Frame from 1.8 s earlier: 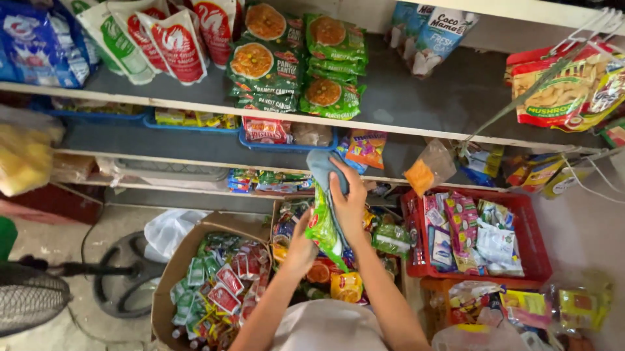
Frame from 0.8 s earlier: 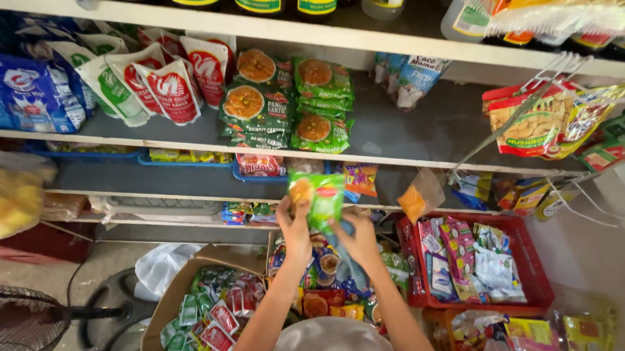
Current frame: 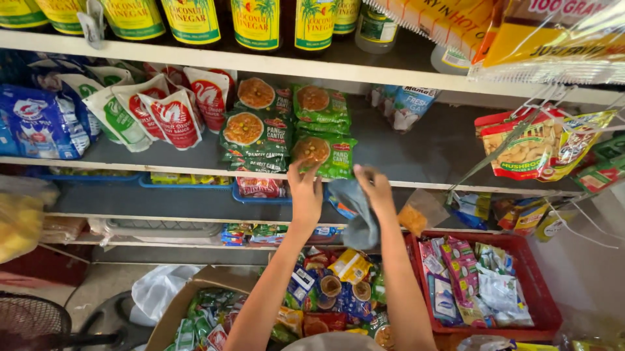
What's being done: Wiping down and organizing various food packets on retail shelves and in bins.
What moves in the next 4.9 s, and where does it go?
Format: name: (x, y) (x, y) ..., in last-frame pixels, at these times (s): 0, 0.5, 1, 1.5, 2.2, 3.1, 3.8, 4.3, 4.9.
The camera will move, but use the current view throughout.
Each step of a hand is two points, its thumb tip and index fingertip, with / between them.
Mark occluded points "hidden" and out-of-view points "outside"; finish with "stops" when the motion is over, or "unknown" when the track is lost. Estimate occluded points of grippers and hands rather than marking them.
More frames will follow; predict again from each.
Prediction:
blue cleaning cloth: (355, 214) (350, 223) (398, 248) (374, 289) outside (344, 316) (299, 271) (344, 266) (363, 283)
light green noodle packet: hidden hidden hidden (300, 322) (294, 316) (305, 296) (309, 295) (315, 295) (335, 307)
left hand: (319, 179)/(320, 162) (315, 168)/(321, 154) (302, 223)/(298, 210) (294, 276)/(292, 272) (299, 313)/(299, 312) (301, 298)/(303, 291) (296, 281)/(304, 265) (325, 286)/(322, 264) (329, 299)/(315, 273)
right hand: (356, 168)/(359, 180) (338, 191)/(347, 165) (375, 217)/(374, 207) (370, 264)/(363, 262) outside/(307, 323) (341, 306)/(341, 291) (293, 279)/(304, 250) (340, 275)/(355, 253) (369, 268)/(344, 267)

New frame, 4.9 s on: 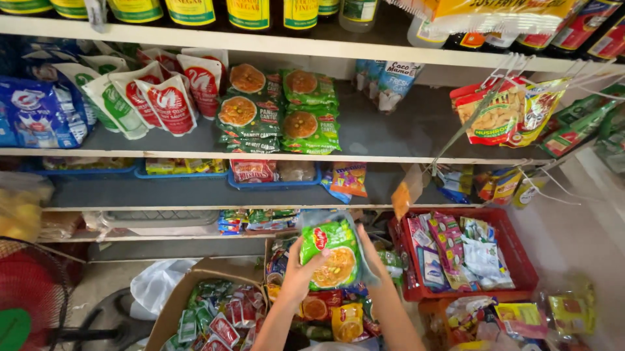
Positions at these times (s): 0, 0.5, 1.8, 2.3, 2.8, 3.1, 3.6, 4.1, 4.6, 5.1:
blue cleaning cloth: (353, 239) (321, 236) (316, 230) (326, 215) (327, 229) (325, 232) (327, 239) (315, 229) (299, 236) (309, 228)
light green noodle packet: (329, 254) (303, 245) (309, 269) (310, 255) (296, 238) (297, 244) (302, 244) (298, 252) (284, 214) (315, 205)
left hand: (324, 252)/(309, 234) (293, 236)/(302, 231) (289, 248)/(306, 237) (326, 260)/(311, 235) (285, 235)/(300, 225) (292, 242)/(306, 235) (287, 234)/(281, 231) (285, 237)/(300, 231) (257, 230)/(290, 219) (291, 237)/(295, 218)
right hand: (358, 225)/(335, 227) (316, 236)/(324, 209) (307, 220)/(313, 199) (318, 214)/(330, 197) (322, 239)/(335, 220) (321, 237)/(332, 216) (313, 237)/(320, 210) (310, 242)/(315, 218) (283, 265)/(279, 242) (293, 250)/(295, 235)

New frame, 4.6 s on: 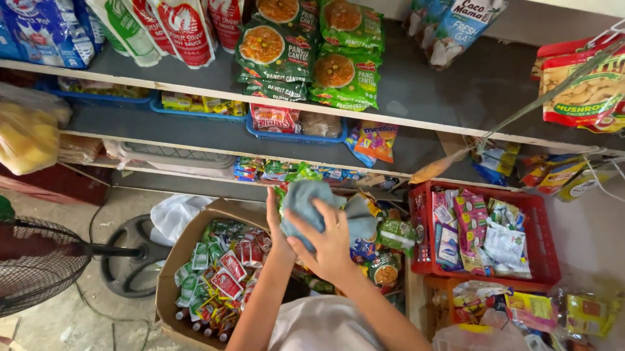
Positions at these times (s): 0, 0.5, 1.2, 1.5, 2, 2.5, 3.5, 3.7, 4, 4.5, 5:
blue cleaning cloth: (312, 210) (324, 201) (330, 197) (368, 194) (309, 211) (329, 199) (335, 206) (335, 200) (307, 216) (365, 206) (395, 194)
light green noodle packet: (298, 183) (334, 179) (308, 236) (310, 222) (307, 223) (303, 225) (312, 214) (307, 212) (318, 208) (335, 200) (324, 209)
left hand: (268, 194)/(304, 186) (303, 207)/(310, 185) (316, 243)/(316, 214) (293, 222)/(305, 211) (274, 205)/(293, 191) (283, 204)/(303, 195) (289, 195)/(307, 188) (286, 192)/(306, 181) (280, 197)/(301, 184) (319, 206)/(311, 202) (309, 212)/(300, 203)
right hand: (291, 239)/(290, 214) (303, 222)/(308, 208) (325, 185)/(337, 166) (378, 181)/(387, 167) (286, 236)/(284, 217) (326, 195)/(333, 177) (338, 187)/(337, 175) (343, 201)/(349, 179) (316, 241)/(328, 206) (387, 192)/(387, 184) (426, 188)/(429, 182)

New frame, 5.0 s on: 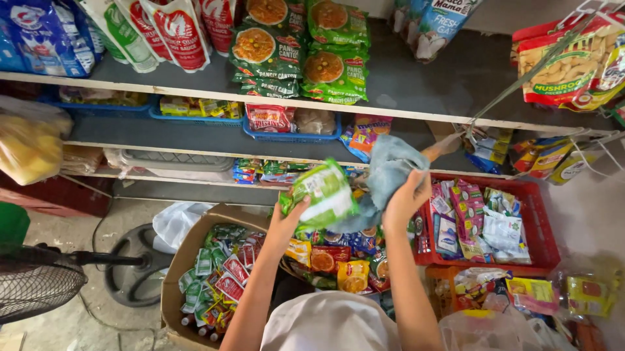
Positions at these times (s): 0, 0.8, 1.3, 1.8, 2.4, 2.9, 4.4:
blue cleaning cloth: (386, 177) (335, 162) (315, 177) (356, 171) (339, 223) (354, 209) (348, 150)
light green noodle packet: (320, 198) (322, 201) (313, 232) (305, 190) (326, 163) (344, 140) (332, 63)
left hand: (306, 200)/(297, 194) (310, 209)/(323, 222) (303, 206)/(319, 200) (281, 193)/(303, 183) (299, 187)/(316, 164) (314, 165)/(312, 149) (319, 98)/(308, 80)
right hand: (414, 169)/(417, 165) (341, 153)/(344, 140) (307, 183)/(310, 166) (364, 166)/(357, 151) (321, 212)/(338, 178) (375, 164)/(376, 163) (338, 109)/(349, 81)

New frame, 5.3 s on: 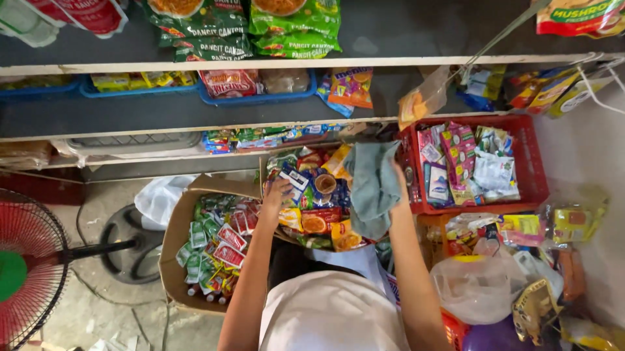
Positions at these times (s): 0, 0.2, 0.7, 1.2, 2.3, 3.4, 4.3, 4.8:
blue cleaning cloth: (373, 185) (373, 205) (347, 231) (348, 223) (290, 195) (341, 166) (342, 168) (281, 191)
light green noodle packet: (314, 241) (314, 241) (328, 242) (327, 241) hidden (270, 206) (268, 197) (279, 228)
left hand: (277, 179)/(286, 180) (286, 197)/(291, 197) (325, 242)/(327, 237) (327, 241)/(330, 238) (302, 221)/(296, 195) (269, 208)/(270, 189) (279, 204)/(268, 180) (308, 228)/(301, 196)
right hand: (388, 158)/(377, 154) (391, 176)/(376, 172) (349, 215)/(347, 214) (354, 208)/(354, 210) (281, 214)/(268, 202) (362, 134)/(367, 136) (337, 170)/(345, 147) (278, 193)/(277, 171)

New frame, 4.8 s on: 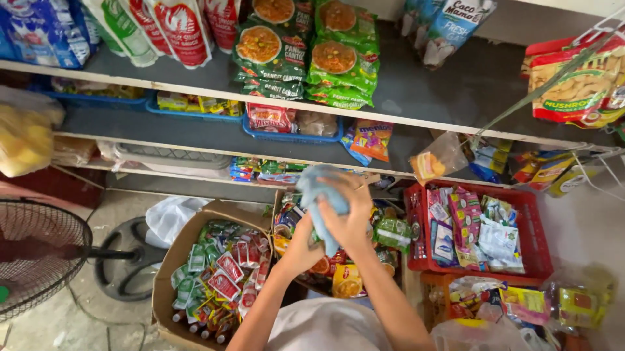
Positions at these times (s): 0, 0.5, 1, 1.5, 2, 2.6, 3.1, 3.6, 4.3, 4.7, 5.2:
blue cleaning cloth: (322, 197) (381, 183) (295, 211) (332, 209) (355, 225) (297, 217) (328, 191) (316, 216) (322, 211) (350, 198) (311, 213)
light green noodle packet: (311, 232) (317, 216) (302, 173) (316, 192) (320, 210) (330, 181) (311, 221) (298, 188) (312, 215) (321, 233) hidden
left hand: (331, 242)/(329, 210) (311, 222)/(305, 199) (271, 208)/(291, 191) (301, 211)/(317, 191) (305, 204)/(305, 193) (288, 207)/(302, 189) (289, 211)/(309, 199) (285, 208)/(308, 197) (324, 248)/(322, 232) (323, 244)/(322, 211) (293, 206)/(303, 191)
right hand: (319, 198)/(322, 180) (396, 172)/(396, 164) (291, 234)/(286, 209) (306, 233)/(348, 181) (344, 208)/(356, 188) (285, 243)/(288, 201) (334, 178)/(342, 160) (308, 234)/(311, 214) (307, 223)/(321, 216) (352, 186)/(353, 184) (302, 211)/(315, 179)

